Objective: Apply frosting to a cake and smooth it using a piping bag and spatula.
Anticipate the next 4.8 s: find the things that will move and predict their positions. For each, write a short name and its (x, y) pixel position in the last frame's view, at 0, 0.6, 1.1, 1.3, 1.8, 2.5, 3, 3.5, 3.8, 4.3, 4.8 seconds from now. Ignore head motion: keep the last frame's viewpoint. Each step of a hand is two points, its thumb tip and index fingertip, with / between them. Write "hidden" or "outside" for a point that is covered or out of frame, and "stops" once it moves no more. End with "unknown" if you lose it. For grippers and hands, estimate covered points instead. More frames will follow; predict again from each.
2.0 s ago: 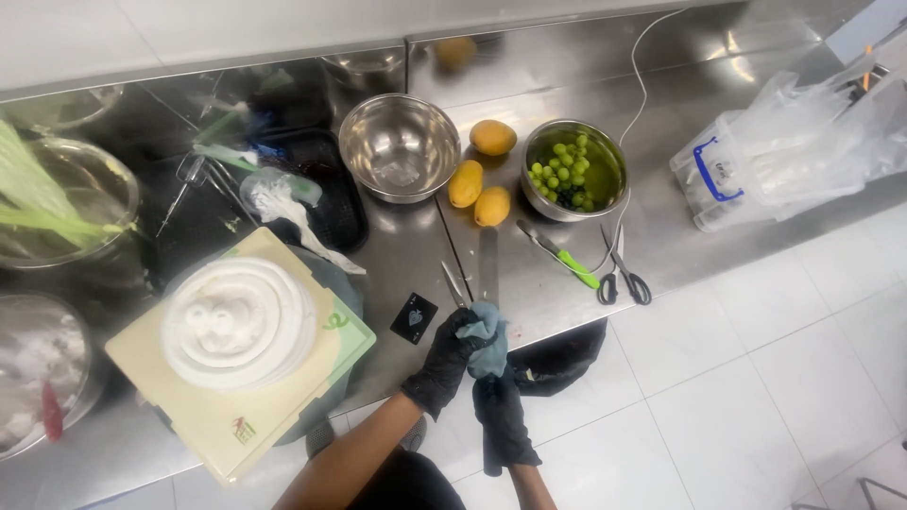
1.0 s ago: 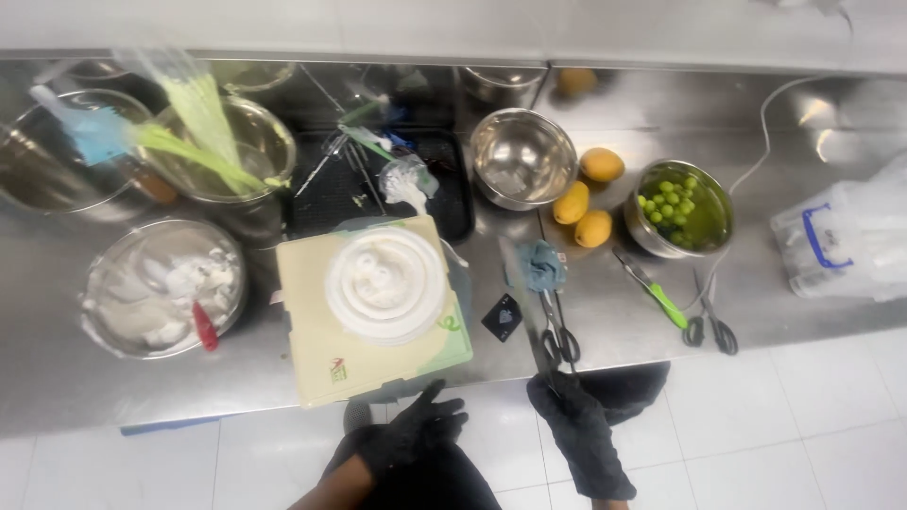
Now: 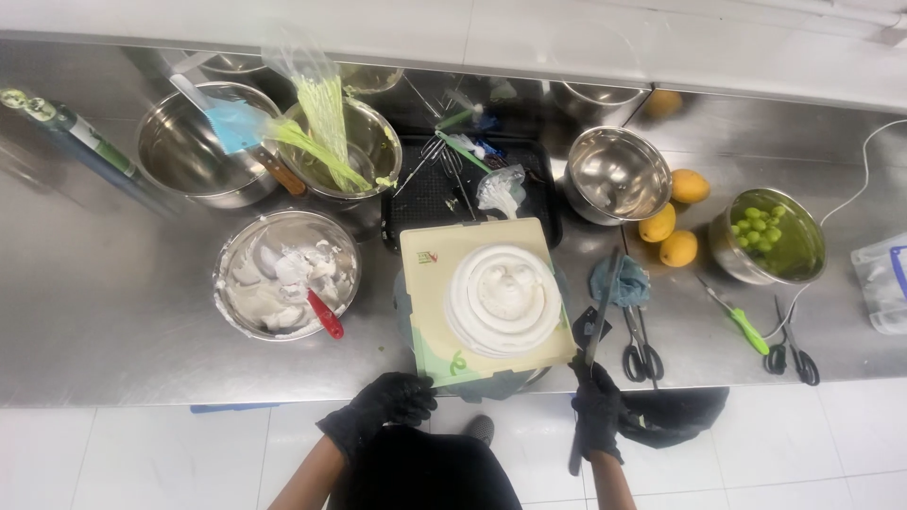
long palette knife with dark wooden handle: (590, 357) (607, 366) (558, 343) (604, 344) (597, 326) (549, 331) (545, 350) (550, 356) (585, 333) (582, 329) (584, 319)
cream and green cutting board: (486, 302) (482, 297) (489, 300) (498, 310) (495, 332) (470, 329) (464, 318) (478, 305) (481, 298) (497, 307) (499, 318)
left hand: (419, 381)/(428, 382) (412, 372)/(419, 374) (349, 336)/(400, 325) (373, 357)/(415, 348) (376, 352)/(415, 342) (366, 342)/(397, 343) (364, 346)/(409, 344) (378, 342)/(419, 341) (386, 347)/(430, 347) stops
right hand: (584, 371)/(580, 358) (591, 380)/(596, 360) (579, 373)/(565, 344) (606, 371)/(601, 337) (612, 350)/(597, 313) (567, 358)/(550, 322) (564, 377)/(549, 338) (565, 384)/(549, 343) (600, 374)/(591, 337) (594, 377)/(591, 339) (598, 361)/(591, 319)

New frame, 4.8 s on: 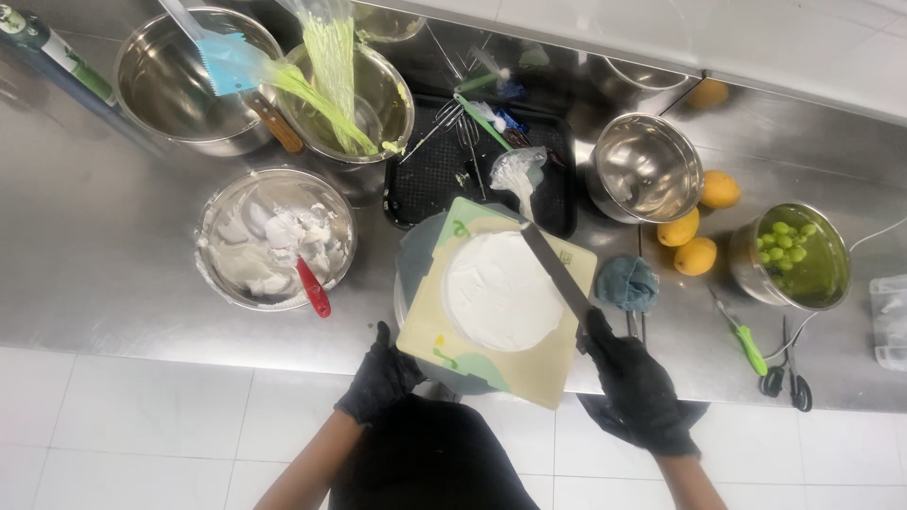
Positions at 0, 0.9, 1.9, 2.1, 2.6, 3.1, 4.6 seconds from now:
long palette knife with dark wooden handle: (587, 315) (589, 325) (587, 315) (540, 356) (314, 309) (404, 381) (521, 291)
white frosted cake: (505, 289) (500, 285) (510, 286) (511, 287) (529, 283) (529, 283) (516, 275)
cream and green cutting board: (496, 302) (474, 311) (495, 285) (505, 295) (511, 293) (511, 293) (480, 290)
left hand: (377, 319)/(423, 325) (360, 314)/(402, 313) (378, 324)/(420, 323) (381, 320)/(425, 324) (327, 310)/(337, 300) (336, 303)/(351, 297) (382, 312)/(422, 310)
right hand: (594, 360)/(594, 316) (601, 361)/(590, 320) (610, 357)/(587, 323) (564, 393)/(542, 351) (326, 343)/(318, 306) (436, 395)/(420, 383) (509, 289)/(502, 263)

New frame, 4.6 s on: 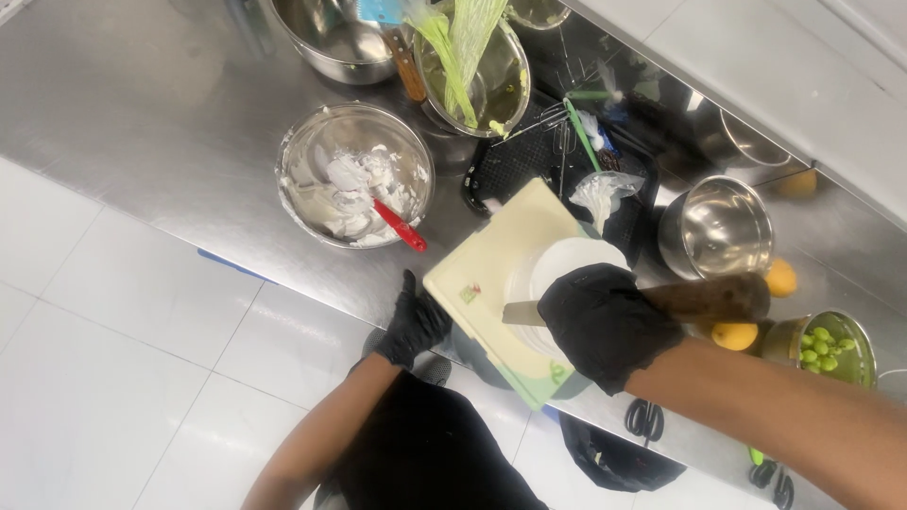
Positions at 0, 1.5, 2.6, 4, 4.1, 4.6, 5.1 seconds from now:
long palette knife with dark wooden handle: (595, 309) (613, 322) (613, 321) (612, 331) (612, 323) (605, 321) (604, 322)
cream and green cutting board: (536, 293) (532, 298) (554, 309) (557, 319) (552, 312) (539, 286) (563, 299)
left hand: (423, 280)/(462, 291) (421, 272)/(456, 274) (428, 266)/(465, 271) (412, 254)/(453, 261) (415, 255)/(456, 265) (429, 277)/(460, 275) (438, 280)/(478, 290)
right hand: (581, 303)/(587, 276) (594, 320)/(596, 290) (596, 337)/(580, 300) (602, 330)/(604, 304) (595, 331)/(604, 303) (605, 328)/(591, 296) (594, 330)/(563, 303)

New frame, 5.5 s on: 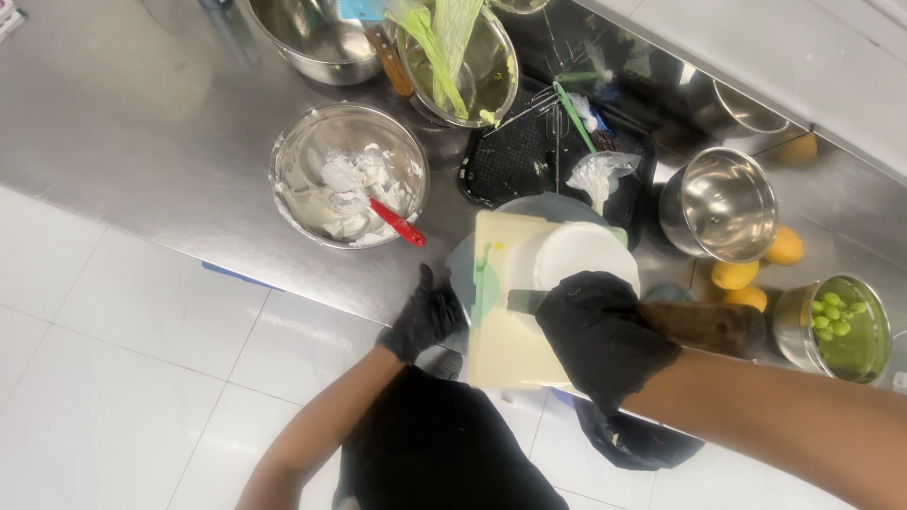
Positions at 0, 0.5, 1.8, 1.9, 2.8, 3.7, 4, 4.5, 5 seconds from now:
long palette knife with dark wooden handle: (604, 312) (672, 307) (575, 360) (590, 358) (567, 376) (572, 368) (618, 338) (598, 346) (601, 337)
white frosted cake: (580, 272) (579, 281) (562, 282) (563, 283) (561, 280) (557, 283) (547, 281) (557, 280) (555, 280)
cream and green cutting board: (553, 302) (540, 277) (549, 275) (551, 280) (553, 304) (527, 303) (514, 296) (521, 281) (522, 276)
left hand: (421, 262)/(465, 270) (433, 289)/(468, 299) (402, 278)/(444, 297) (389, 269)/(433, 283) (392, 266)/(439, 278) (407, 281)/(433, 283) (386, 280)/(422, 296) (390, 271)/(431, 283) (376, 265)/(416, 275)
right hand: (600, 301)/(610, 307) (679, 363)/(670, 321) (583, 399)/(592, 357) (593, 397)/(605, 355) (613, 413)/(599, 379) (583, 398)/(595, 357) (613, 381)/(626, 341) (605, 386)/(614, 352) (599, 371)/(611, 331)

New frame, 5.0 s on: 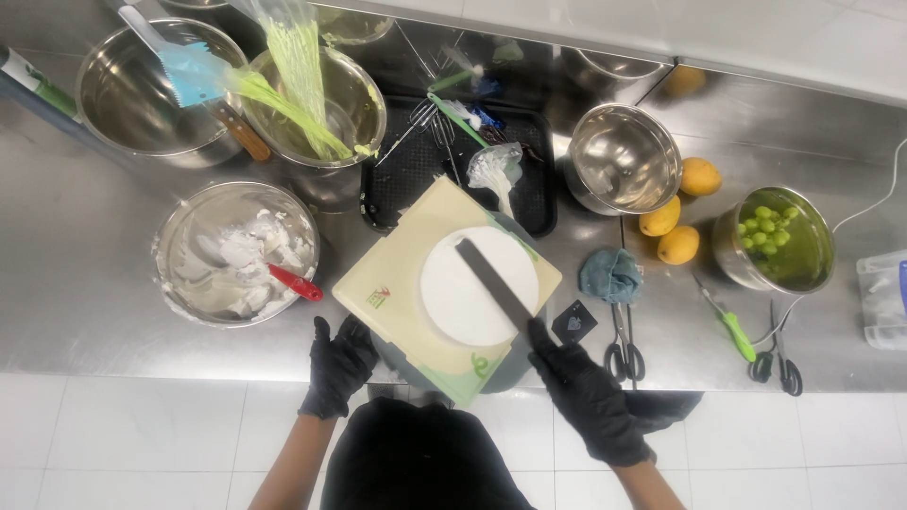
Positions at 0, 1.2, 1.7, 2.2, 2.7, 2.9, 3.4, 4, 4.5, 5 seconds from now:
long palette knife with dark wooden handle: (530, 329) (562, 336) (562, 337) (497, 365) (312, 308) (352, 362) (473, 399) (460, 396) (467, 393) (586, 374)
palette knife with light brown riveted handle: (206, 93) (206, 93) (206, 93) (206, 93) (206, 93) (206, 93) (206, 93) (204, 104) (149, 144) (356, 347)
cream and green cutting board: (448, 290) (485, 298) (475, 322) (456, 321) (474, 318) stops
left hand: (322, 317)/(364, 315) (333, 318)/(379, 312) (344, 322)/(390, 320) (349, 327)/(392, 328) (304, 311)/(313, 303) (300, 306)/(311, 299) (284, 357)/(297, 350) (271, 131)/(254, 132) (187, 177)/(160, 168) (353, 404)/(367, 396)
right hand: (539, 362)/(535, 322) (563, 377)/(556, 334) (572, 374)/(561, 326) (502, 403)/(491, 358) (318, 336)/(314, 295) (375, 377)/(354, 358) (502, 420)/(486, 407) (469, 424)/(476, 393) (471, 420)/(477, 390) (554, 419)/(566, 375)

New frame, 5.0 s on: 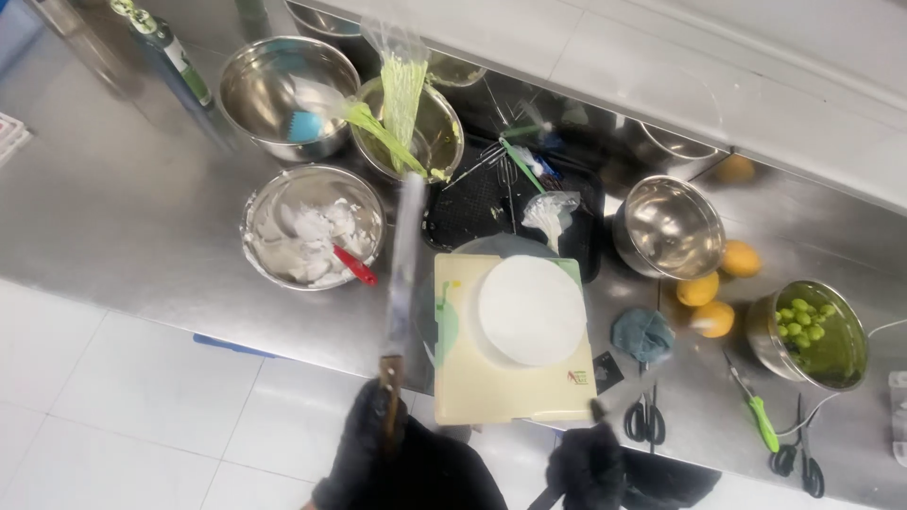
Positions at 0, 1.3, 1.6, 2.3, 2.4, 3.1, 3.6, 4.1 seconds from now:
long palette knife with dark wooden handle: (598, 411) (549, 425) (528, 416) (509, 414) (509, 417) (502, 417) (513, 414) (523, 413)
palette knife with light brown riveted handle: (397, 333) (445, 363) (451, 369) (464, 384) (463, 387) (467, 394) (477, 395) (481, 395)
left hand: (375, 392)/(386, 390) (419, 492)/(416, 476) unknown
right hand: (560, 449)/(578, 408) (547, 424)/(565, 400) (521, 421)/(546, 402) (499, 439)/(525, 409) (495, 445)/(518, 424) (486, 454)/(502, 431) (546, 422)/(517, 423) (540, 420)/(533, 413)

